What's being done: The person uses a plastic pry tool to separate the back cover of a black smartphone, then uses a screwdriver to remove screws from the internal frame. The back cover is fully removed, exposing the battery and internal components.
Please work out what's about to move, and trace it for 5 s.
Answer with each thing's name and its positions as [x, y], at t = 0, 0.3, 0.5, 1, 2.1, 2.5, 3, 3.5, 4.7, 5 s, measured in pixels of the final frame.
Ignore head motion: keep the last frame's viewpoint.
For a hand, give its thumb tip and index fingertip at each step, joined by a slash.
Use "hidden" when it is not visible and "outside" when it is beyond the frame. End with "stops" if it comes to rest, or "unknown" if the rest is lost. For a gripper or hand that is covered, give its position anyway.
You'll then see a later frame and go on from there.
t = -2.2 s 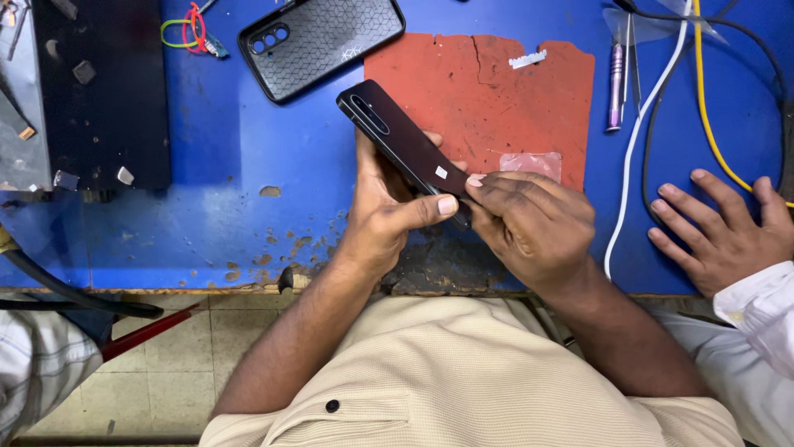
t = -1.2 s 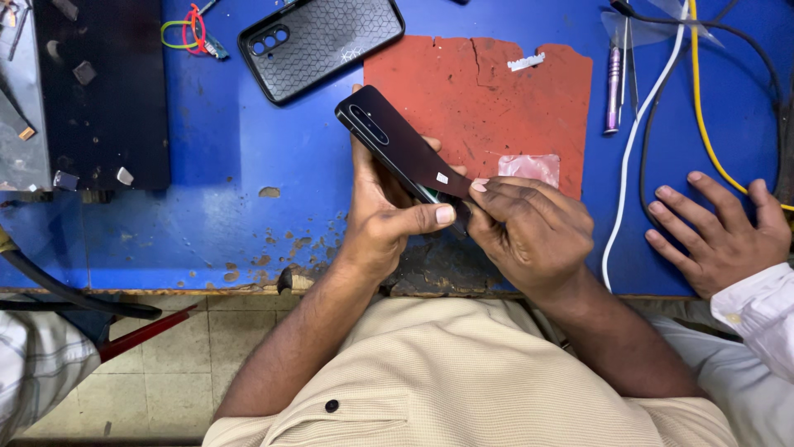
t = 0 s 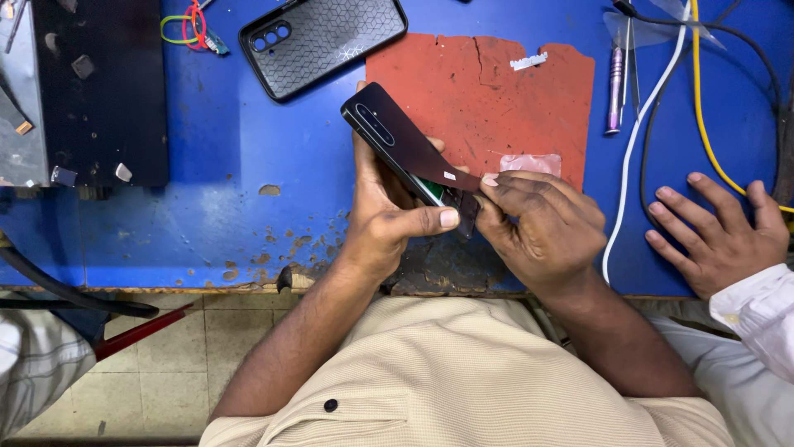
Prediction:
black smartphone body: [409, 176] [410, 178] [410, 177] [412, 178] [422, 191] stops
dark phone back cover: [409, 143] [410, 144] [410, 143] [414, 144] [418, 161] [428, 164] [434, 164] [434, 168] [441, 162] [444, 160]
left hand: [447, 219]/[395, 114] [449, 220]/[393, 114] [449, 222]/[395, 116] [450, 225]/[398, 120] [457, 214]/[382, 98] [463, 217]/[395, 104] [459, 218]/[397, 108] [460, 225]/[396, 111] stops
right hand: [481, 189]/[495, 186] [485, 190]/[498, 186] [488, 189]/[498, 185] [490, 185]/[503, 182] [461, 198]/[470, 180] [477, 193]/[485, 181] [485, 192]/[490, 178] [481, 191]/[491, 177] [503, 178]/[505, 171] [505, 174]/[508, 167]

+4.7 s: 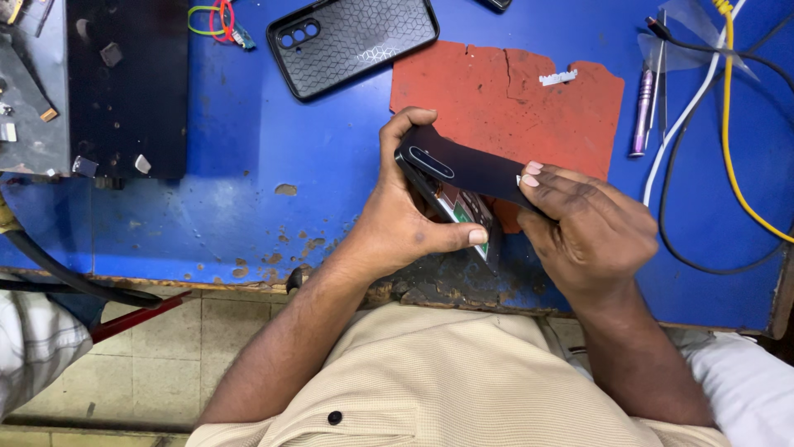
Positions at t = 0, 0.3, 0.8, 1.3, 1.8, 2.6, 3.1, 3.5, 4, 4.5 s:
black smartphone body: [449, 202] [450, 202] [449, 203] [452, 204] [456, 209] [456, 217] [445, 206] [396, 178] [453, 151] [497, 156]
dark phone back cover: [475, 170] [478, 169] [485, 163] [492, 161] [499, 154] [549, 41] outside [410, 30] stops
clear plastic pry sheet: [558, 178] [558, 178] [558, 178] [558, 178] [558, 178] [558, 178] [558, 178] [558, 178] [558, 178] [561, 218]
left hand: [485, 236]/[430, 112] [484, 239]/[431, 114] [485, 242]/[432, 113] [487, 244]/[436, 115] [486, 245]/[439, 110] [382, 165]/[494, 184] [381, 147]/[458, 108] [335, 140]/[391, 87] [405, 179]/[353, 85] [403, 153]/[380, 88]
right hand: [528, 190]/[533, 183] [531, 186]/[536, 180] [530, 183]/[545, 171] [536, 186]/[557, 169] [555, 167]/[571, 161] [614, 25]/outside outside outside [559, 202]/[585, 140] [563, 208]/[575, 174]

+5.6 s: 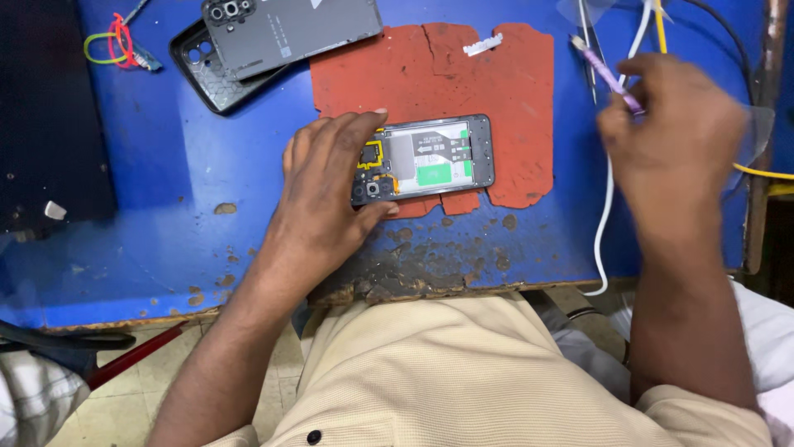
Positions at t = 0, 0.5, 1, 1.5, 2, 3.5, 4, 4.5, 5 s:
black smartphone body: [416, 159] [412, 151] [412, 151] [412, 151] [412, 151] [457, 168] [436, 160] [423, 161] [429, 165]
purple precision screwdriver: [608, 76] [626, 71] [525, 114] [496, 125] [474, 125] [495, 126] [462, 114] [453, 120] [451, 118]
left hand: [396, 215]/[379, 113] [396, 141]/[390, 109] [454, 116]/[454, 109] [441, 99]/[437, 86] [415, 51]/[388, 51] [464, 208]/[448, 121] [444, 203]/[424, 117] [418, 126]/[420, 107] [422, 128]/[429, 112]
right hand: [623, 105]/[632, 77] [639, 82]/[679, 46] [524, 118]/[548, 74] [497, 117]/[511, 83] [471, 141]/[482, 103] [503, 111]/[495, 87] [465, 106]/[457, 70] [471, 116]/[455, 97] [478, 117]/[452, 94]

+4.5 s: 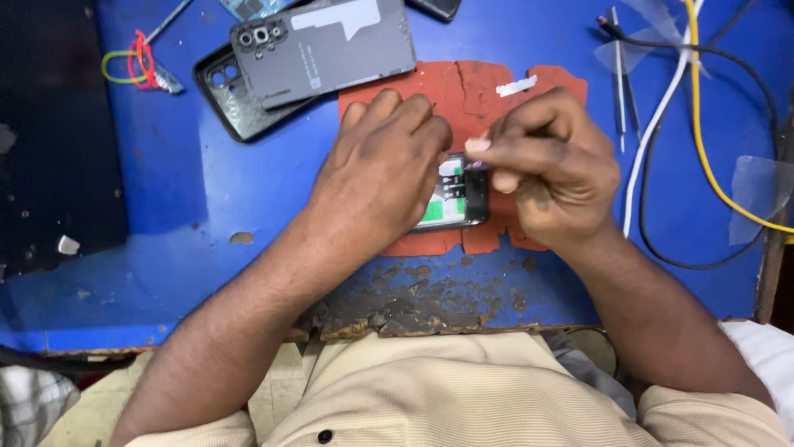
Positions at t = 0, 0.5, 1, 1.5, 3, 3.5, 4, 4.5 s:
black smartphone body: [439, 199] [445, 203] [442, 200] [414, 196] [460, 200] [451, 191] [445, 204] [439, 203]
purple precision screwdriver: [473, 163] [472, 162] [488, 156] [528, 139] hidden hidden [507, 143] [494, 151]
left hand: [434, 162]/[437, 145] [439, 165]/[447, 150] [449, 164]/[450, 151] [422, 129]/[418, 119] [467, 235]/[465, 148] [482, 209]/[462, 143] [455, 155]/[460, 137] [451, 151]/[455, 142]
right hand: [490, 158]/[479, 144] [496, 160]/[477, 141] [508, 153]/[503, 119] [525, 124]/[538, 83] [526, 139]/[489, 120] [526, 151]/[495, 128] [520, 141]/[501, 107] [497, 150]/[498, 113]

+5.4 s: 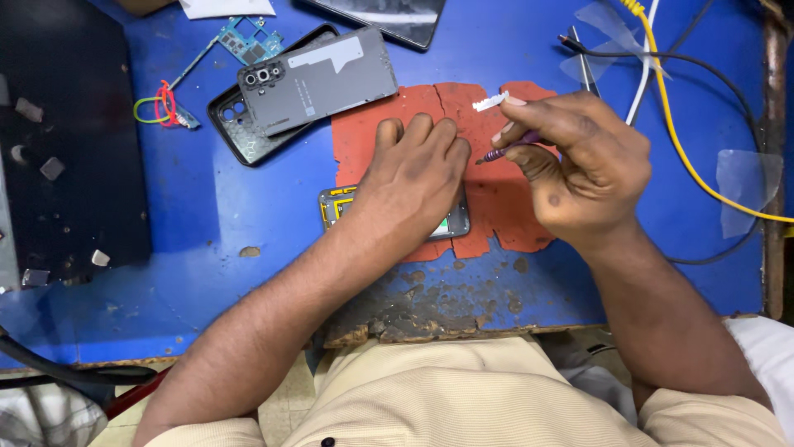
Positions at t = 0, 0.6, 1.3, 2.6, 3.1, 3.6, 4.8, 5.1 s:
black smartphone body: [440, 223] [440, 223] [440, 223] [357, 209] [429, 224] [437, 226] [435, 225] [338, 210]
purple precision screwdriver: [509, 148] [510, 151] [489, 173] hidden [472, 180] [473, 181] [469, 182] [478, 183]
left hand: [449, 173]/[450, 160] [377, 125]/[366, 113] [406, 159]/[404, 153] [469, 200]/[476, 183] [450, 200]/[441, 174] [446, 218]/[441, 189] [443, 214]/[438, 185] [457, 213]/[457, 179]
right hand: [501, 136]/[514, 103] [506, 141]/[514, 111] [480, 165]/[483, 135] [483, 167]/[469, 167] [504, 174]/[463, 160] [496, 184]/[458, 155] [486, 176]/[459, 155] [498, 169]/[480, 146]

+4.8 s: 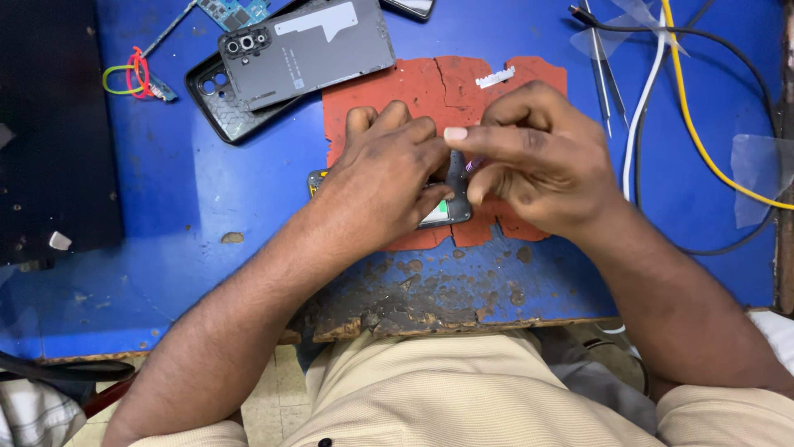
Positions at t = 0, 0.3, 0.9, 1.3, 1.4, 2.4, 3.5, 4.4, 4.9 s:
black smartphone body: [435, 211] [333, 195] [425, 206] [425, 206] [425, 206] [341, 196] [449, 214] [443, 216] [336, 191]
purple precision screwdriver: [473, 164] [482, 164] [507, 153] [504, 154] [494, 163] hidden hidden [475, 187] [486, 177]
left hand: [444, 199]/[439, 168] [458, 198]/[459, 162] [437, 177]/[437, 161] [446, 179]/[445, 162] [417, 132]/[402, 123] [472, 216]/[472, 205] [455, 210]/[462, 186] [448, 205]/[460, 175] [466, 215]/[468, 181]
right hand: [490, 158]/[462, 134] [503, 150]/[486, 124] [493, 146]/[505, 110] [489, 144]/[503, 107] [482, 161]/[486, 126] [479, 197]/[464, 192] [506, 182]/[464, 171] [494, 183]/[462, 167] [499, 157]/[487, 133]

